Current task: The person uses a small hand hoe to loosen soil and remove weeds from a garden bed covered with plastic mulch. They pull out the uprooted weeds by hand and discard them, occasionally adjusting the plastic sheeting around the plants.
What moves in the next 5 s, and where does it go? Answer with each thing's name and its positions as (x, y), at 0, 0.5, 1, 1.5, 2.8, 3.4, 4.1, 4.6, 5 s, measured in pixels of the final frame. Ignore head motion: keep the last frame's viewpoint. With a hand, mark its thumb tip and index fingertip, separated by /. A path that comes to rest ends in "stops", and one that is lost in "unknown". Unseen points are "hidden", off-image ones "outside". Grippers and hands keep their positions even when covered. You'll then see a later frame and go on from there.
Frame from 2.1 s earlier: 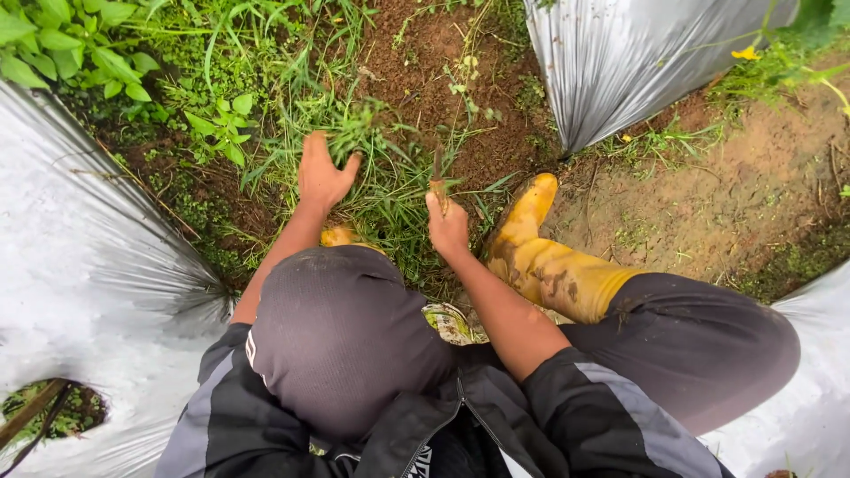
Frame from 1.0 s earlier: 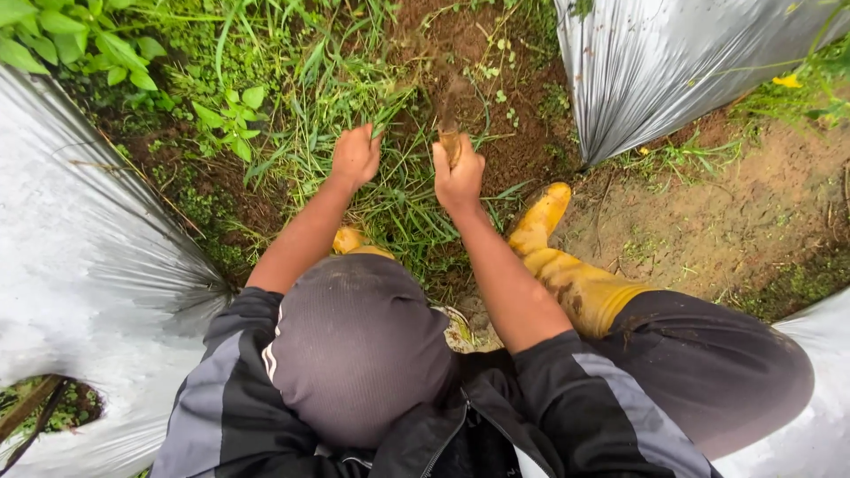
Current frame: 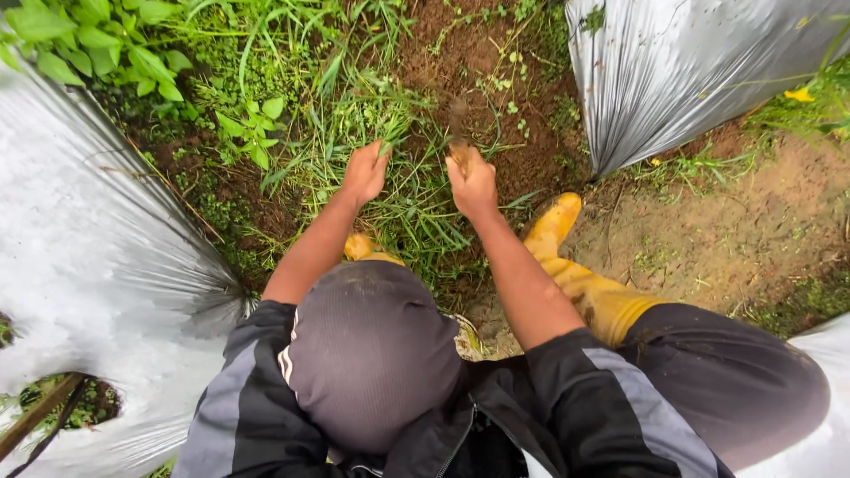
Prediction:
small hand hoe with wooden handle: (458, 151) (471, 160) (459, 156) (463, 166) (458, 159) (483, 188) stops
clump of grass weeds: (389, 133) (392, 138) (387, 156) hidden hidden hidden hidden hidden hidden
trailing small-leaved weed: (510, 73) (510, 73) (510, 73) (510, 73) (510, 73) (510, 73) (510, 73) (514, 69) (546, 49)
left hand: (387, 151)/(389, 162) (386, 152)/(387, 169) (383, 173)/(384, 179) (397, 133)/(392, 119) (390, 148)/(378, 143) (417, 153)/(411, 98) (532, 36)/outside (509, 33)/(508, 56) (534, 54)/(521, 81)
right hand: (448, 155)/(453, 169) (462, 151)/(463, 165) (452, 166)/(458, 178) (453, 176)/(452, 193) (452, 171)/(461, 173) (533, 168)/(540, 154) (554, 264)/(545, 217) (573, 51)/(575, 55) (558, 23)/(547, 38)

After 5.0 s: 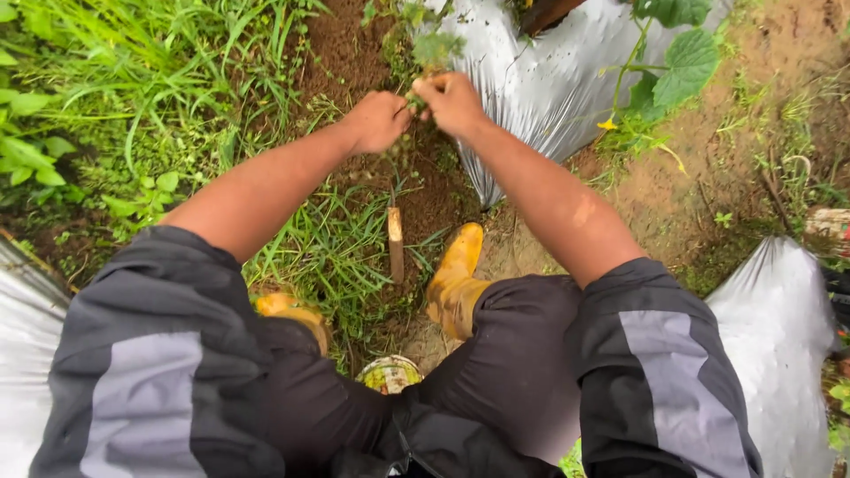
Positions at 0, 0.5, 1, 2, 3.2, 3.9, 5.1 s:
trailing small-leaved weed: (413, 106) (428, 109) (452, 91) (476, 76) (437, 30) (449, 39) (439, 25)
cucumber vine shoot: (436, 50) (431, 34) (454, 15) (467, 50) (432, 10) (454, 22) (441, 8)
left hand: (408, 110)/(401, 133) (428, 115)/(425, 139) (447, 129)/(435, 157) (471, 93)/(475, 80) (438, 64)/(435, 67) (443, 75)/(426, 52) (444, 53)/(431, 68)
right hand: (420, 86)/(415, 98) (422, 78)/(428, 92) (463, 68)/(459, 64) (495, 93)/(490, 83) (451, 30)/(461, 23) (481, 51)/(468, 51) (453, 40)/(454, 50)

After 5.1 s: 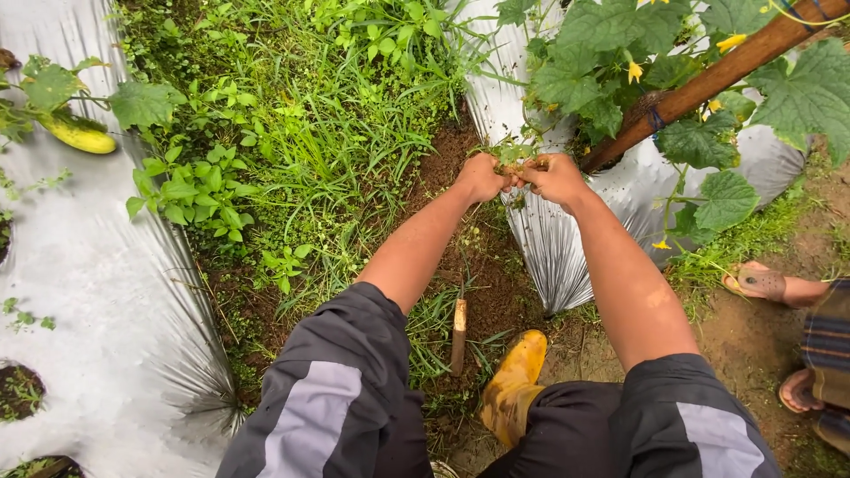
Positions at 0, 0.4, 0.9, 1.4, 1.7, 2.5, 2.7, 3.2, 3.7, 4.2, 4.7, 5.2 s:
cucumber vine shoot: (518, 154) (514, 154) (519, 159) (518, 156) (511, 157) (511, 150) (513, 151) (514, 150) (519, 154) (524, 159) (511, 142) (498, 128)
left hand: (515, 180)/(505, 189) (513, 190)/(504, 188) (510, 186)/(505, 169) (507, 184)/(505, 190) (503, 188)/(498, 180) (508, 185)/(497, 160) (513, 193)/(507, 174) (499, 160)/(505, 175) (519, 195)/(515, 188) (516, 187)/(515, 177) (522, 171)/(500, 142) (484, 127)/(485, 130)
right hand: (521, 170)/(521, 176) (521, 173)/(520, 184) (520, 175)/(517, 184) (510, 186)/(513, 186) (503, 198)/(504, 195) (515, 164)/(518, 167) (520, 164)/(525, 167) (525, 165)/(525, 170) (530, 169)/(527, 169) (533, 166)/(529, 166) (524, 162)/(520, 162) (511, 158)/(508, 162)

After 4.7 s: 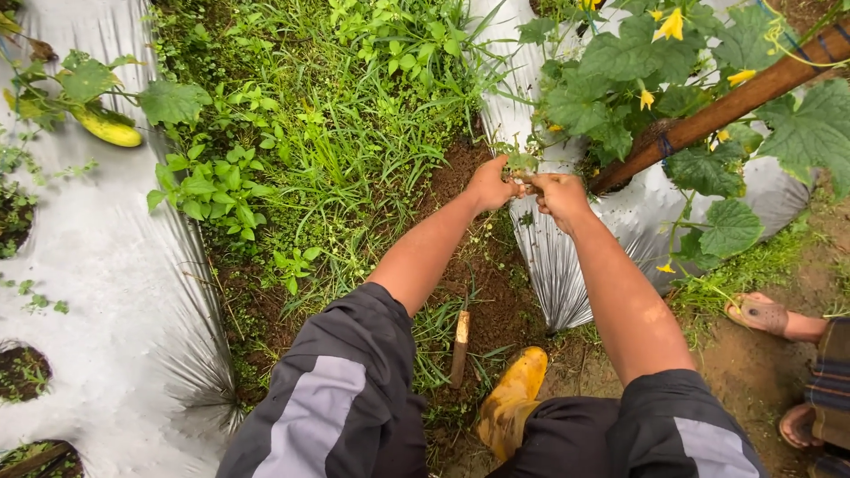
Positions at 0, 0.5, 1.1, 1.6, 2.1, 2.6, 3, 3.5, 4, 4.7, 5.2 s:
trailing small-leaved weed: (521, 170) (514, 167) (515, 167) (507, 162) (514, 169) (516, 167) (516, 168) (509, 203) (443, 281) hidden hidden
cucumber vine shoot: (523, 159) (511, 145) (511, 144) (511, 142) stops
left hand: (533, 188)/(512, 159) (498, 143)/(499, 146) (496, 141)/(503, 150) (499, 139)/(505, 151) (502, 139)/(506, 147) (502, 138)/(505, 146) (501, 139)/(504, 144) (498, 138)/(491, 131) (503, 228)/(488, 247) (454, 254)/(431, 261) (453, 249)/(432, 257)
right hand: (535, 180)/(530, 180) (523, 174)/(519, 178) (529, 164)/(525, 170) (502, 160)/(503, 160) (524, 164)/(523, 161) (527, 164)/(530, 161) (530, 165)/(523, 164) (509, 259)/(507, 265) (452, 276)/(456, 292) (548, 176)/(544, 165) (496, 205)/(496, 211)

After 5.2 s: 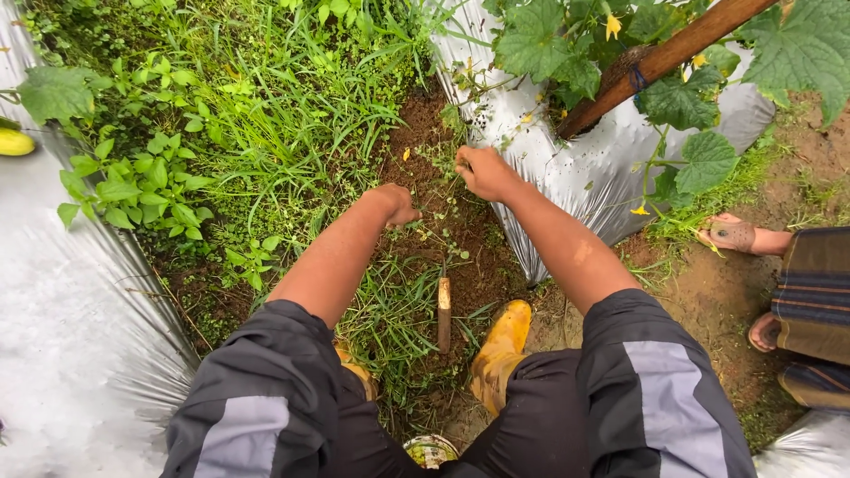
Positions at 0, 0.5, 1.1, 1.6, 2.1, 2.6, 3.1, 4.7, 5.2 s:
small green weed tuft: hidden hidden hidden (557, 102) (453, 197) hidden hidden hidden hidden
left hand: (421, 217)/(399, 229) (418, 222)/(399, 234) (426, 219)/(406, 231) (423, 221)/(401, 233) (421, 219)/(405, 230) (414, 229)/(394, 221) (401, 230)/(387, 213) (317, 237)/(300, 229) (278, 271)/(260, 264)
right hand: (459, 166)/(460, 172) (521, 113)/(526, 87) (519, 114)/(522, 107) (529, 111)/(537, 112) (459, 189)/(457, 195) (482, 157)/(486, 155) (534, 111)/(545, 118) (436, 296)/(435, 273) unknown

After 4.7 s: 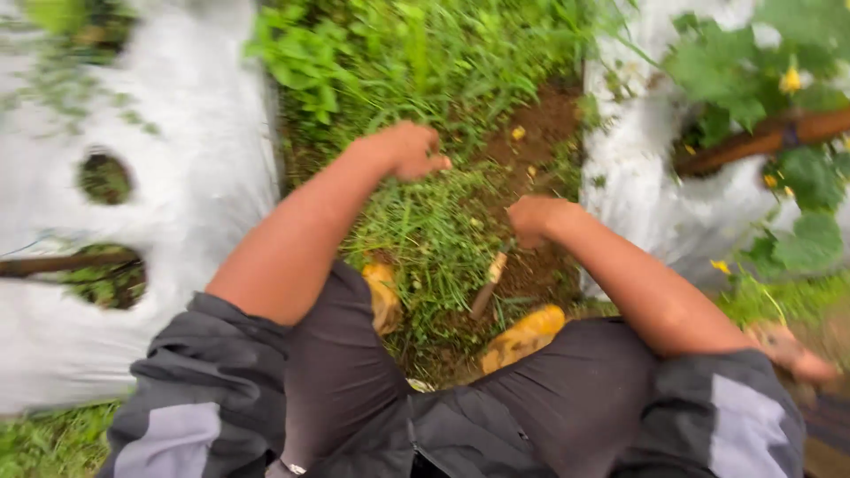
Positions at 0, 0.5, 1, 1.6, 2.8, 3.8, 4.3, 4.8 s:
small hand hoe with wooden handle: (495, 271) (495, 271) (495, 271) (499, 272) (483, 222) (533, 253) (476, 183) (490, 174)
left hand: (453, 163)/(433, 155) (401, 182)/(383, 174) (422, 191)/(404, 176) (405, 181)/(386, 177) (399, 180)/(390, 169) (430, 279)/(436, 260) (430, 266)/(438, 237) (419, 274)/(434, 249)

